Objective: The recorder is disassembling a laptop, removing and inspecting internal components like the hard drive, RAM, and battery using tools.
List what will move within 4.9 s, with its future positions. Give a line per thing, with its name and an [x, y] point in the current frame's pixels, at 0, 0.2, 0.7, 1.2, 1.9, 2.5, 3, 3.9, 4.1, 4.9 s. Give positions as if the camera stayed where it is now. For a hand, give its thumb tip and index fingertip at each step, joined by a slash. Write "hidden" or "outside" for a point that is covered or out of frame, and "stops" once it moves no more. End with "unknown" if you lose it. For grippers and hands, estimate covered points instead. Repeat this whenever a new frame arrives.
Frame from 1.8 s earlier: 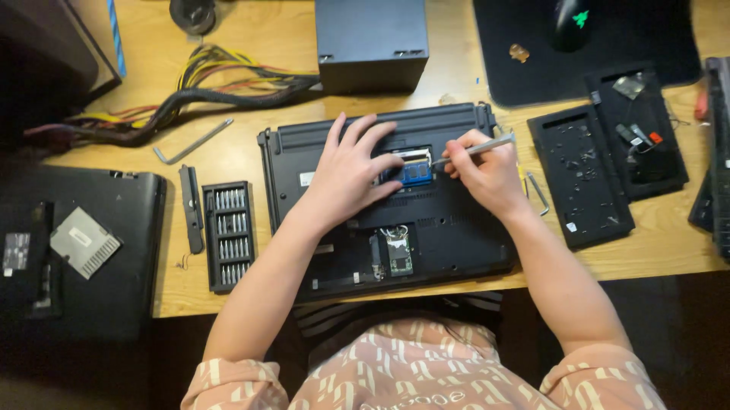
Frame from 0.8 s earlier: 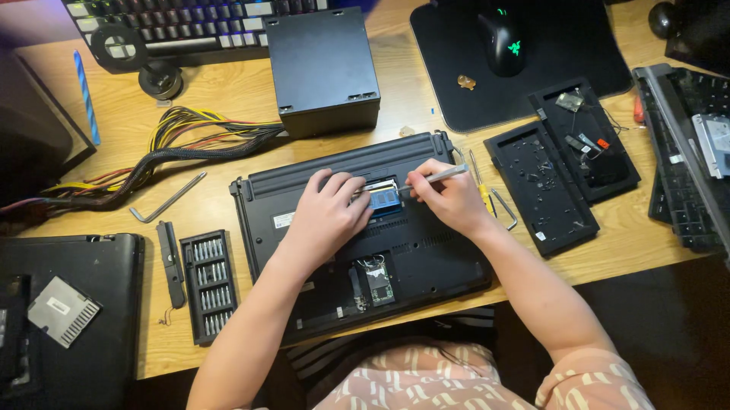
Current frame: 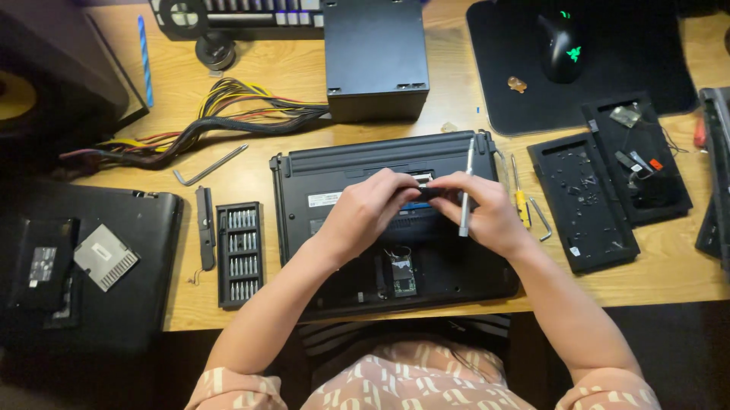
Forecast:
silver precision screwdriver: [468, 191] [488, 201] [498, 224] [497, 239] [567, 221] outside [468, 179] [447, 182] [468, 172] [419, 188]
blue RAM stick: [420, 194] [424, 214] [396, 220] [425, 225] [504, 195] [632, 158] stops
left hand: [411, 196]/[410, 185] [422, 223]/[419, 209] [394, 220]/[390, 199] [420, 225]/[422, 209] [445, 239]/[443, 212] [432, 242]/[437, 231] [421, 257]/[414, 222] [424, 257]/[416, 217] stops
right hand: [433, 209]/[433, 185] [443, 212]/[446, 192] [474, 217]/[471, 201] [478, 237]/[469, 231] [540, 213]/[535, 220] [723, 173]/[702, 181] [440, 190]/[433, 184] [424, 181]/[435, 188] [438, 170]/[441, 183] [396, 195]/[394, 194]

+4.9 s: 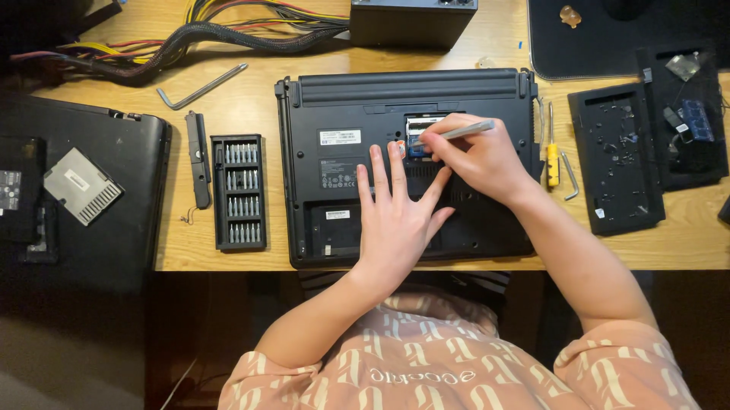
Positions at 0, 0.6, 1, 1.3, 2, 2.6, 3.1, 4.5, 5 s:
silver precision screwdriver: [456, 133] [483, 119] [543, 116] [533, 147] [519, 164] [516, 170] [519, 188] outside [681, 167]
blue RAM stick: [424, 148] [424, 148] [437, 136] [428, 129] [433, 131] [432, 135] [465, 184] [720, 125] [720, 125]
left hand: [448, 209]/[448, 161] [449, 207]/[449, 159] [426, 156]/[426, 123] [420, 147]/[420, 133] [423, 144]/[420, 132] [414, 159]/[409, 159] [457, 194]/[457, 184] [507, 243]/[521, 233] [499, 235]/[512, 221]
right hand: [429, 140]/[425, 138] [444, 130]/[441, 130] [515, 103]/[504, 106] [504, 139]/[491, 130] [495, 155]/[481, 145] [492, 160]/[477, 152] [491, 185]/[480, 178] [728, 147]/outside [649, 151]/[659, 142]

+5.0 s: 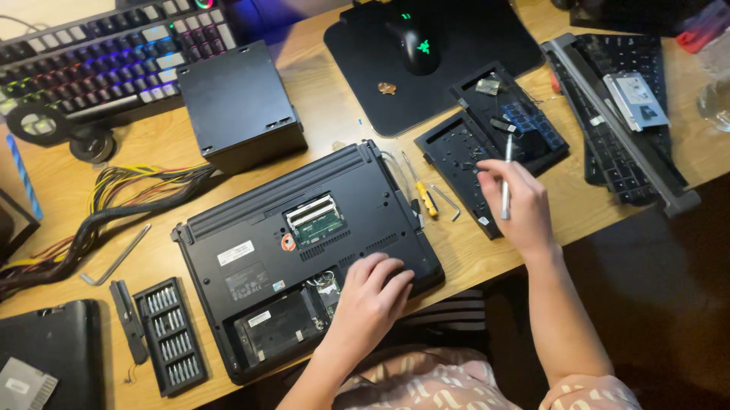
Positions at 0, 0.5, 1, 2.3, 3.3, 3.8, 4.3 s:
silver precision screwdriver: [506, 177] [428, 194] [377, 170] [461, 204] [445, 226] stops
left hand: [405, 288]/[406, 272] [321, 293]/[303, 257] [245, 256]/[226, 230] [264, 201]/[257, 174] [258, 215]/[252, 187] stops
right hand: [483, 173]/[486, 163] [404, 194]/[395, 184] [357, 192]/[349, 172] [462, 209]/[447, 193] [303, 185]/[301, 162] [304, 187]/[300, 157] [311, 189]/[309, 159]

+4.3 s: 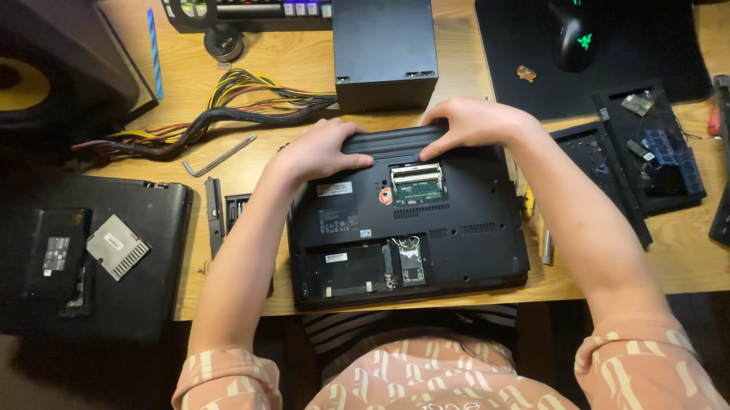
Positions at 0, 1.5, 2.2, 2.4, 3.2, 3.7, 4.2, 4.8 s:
long black laptop battery: [394, 141] [438, 173] [436, 219] [443, 232] [502, 286] outside outside outside
left hand: [369, 163]/[363, 134] [413, 174]/[424, 155] [471, 249]/[467, 231] [462, 242]/[462, 229] [337, 217]/[361, 217] [589, 370]/[575, 376] [579, 368]/[564, 374] [569, 366]/[555, 368]
right hand: [426, 158]/[427, 128] [485, 210]/[481, 179] [505, 298]/[533, 248] [512, 321]/[548, 274] [570, 337]/[597, 303] outside outside outside

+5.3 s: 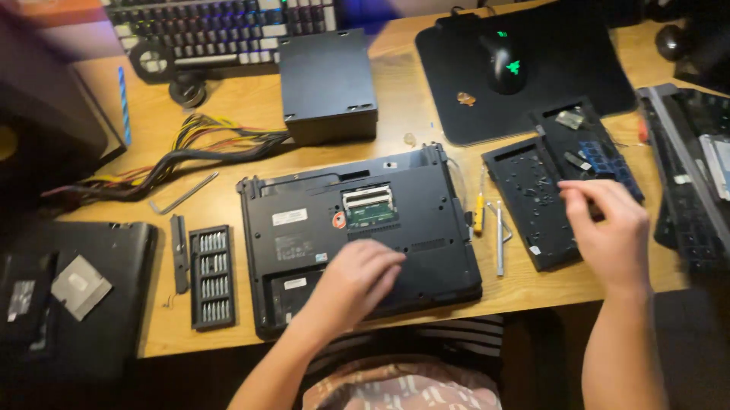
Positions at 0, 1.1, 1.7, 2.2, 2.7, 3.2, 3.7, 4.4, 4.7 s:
silver precision screwdriver: [500, 239] [500, 239] [500, 239] [500, 239] [505, 211] [425, 290] [417, 290] [423, 254] [396, 252]
left hand: [395, 272]/[399, 258] [289, 265]/[273, 234] [380, 315]/[368, 280] [379, 304]/[374, 272] [379, 306]/[373, 274] [375, 296]/[376, 287] [370, 302]/[366, 296] [342, 274]/[336, 258] [356, 264]/[350, 254]
right hand: [576, 187]/[573, 184] [471, 217]/[471, 203] [467, 221]/[468, 211] [485, 211]/[491, 204] [500, 218]/[515, 223] [428, 297]/[428, 284] [419, 294]/[418, 273] [421, 247]/[421, 248] [390, 249]/[393, 249]

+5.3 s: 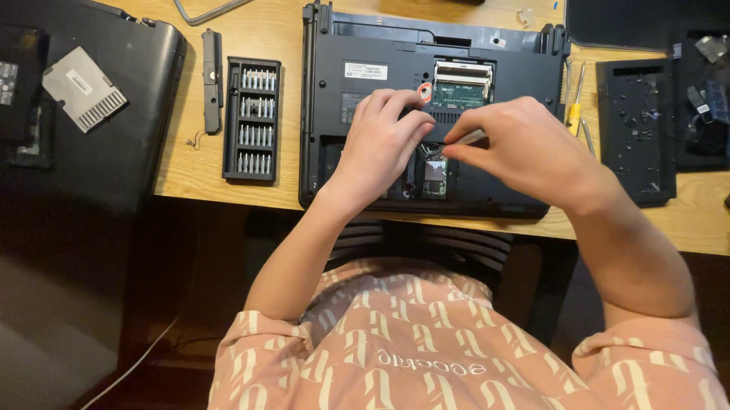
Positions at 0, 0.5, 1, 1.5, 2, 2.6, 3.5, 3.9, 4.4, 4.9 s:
silver precision screwdriver: [465, 139] [453, 140] [442, 131] [430, 121] hidden hidden [423, 104] [444, 144] [473, 145] [487, 136]
left hand: [428, 131]/[425, 121] [414, 129]/[418, 119] [409, 131]/[418, 118] [414, 127]/[417, 115] [415, 127]/[417, 116] [415, 130]/[419, 117] [403, 135]/[418, 120] [401, 141]/[415, 134] [428, 166]/[429, 148] [429, 159]/[428, 150]
right hand: [445, 153]/[456, 140] [443, 146]/[484, 133] [428, 142]/[445, 111] [439, 143]/[443, 114] [435, 143]/[444, 115] [457, 154]/[460, 145] [439, 144]/[445, 124] [461, 152]/[445, 137] [476, 158]/[463, 140] [504, 146]/[490, 126]

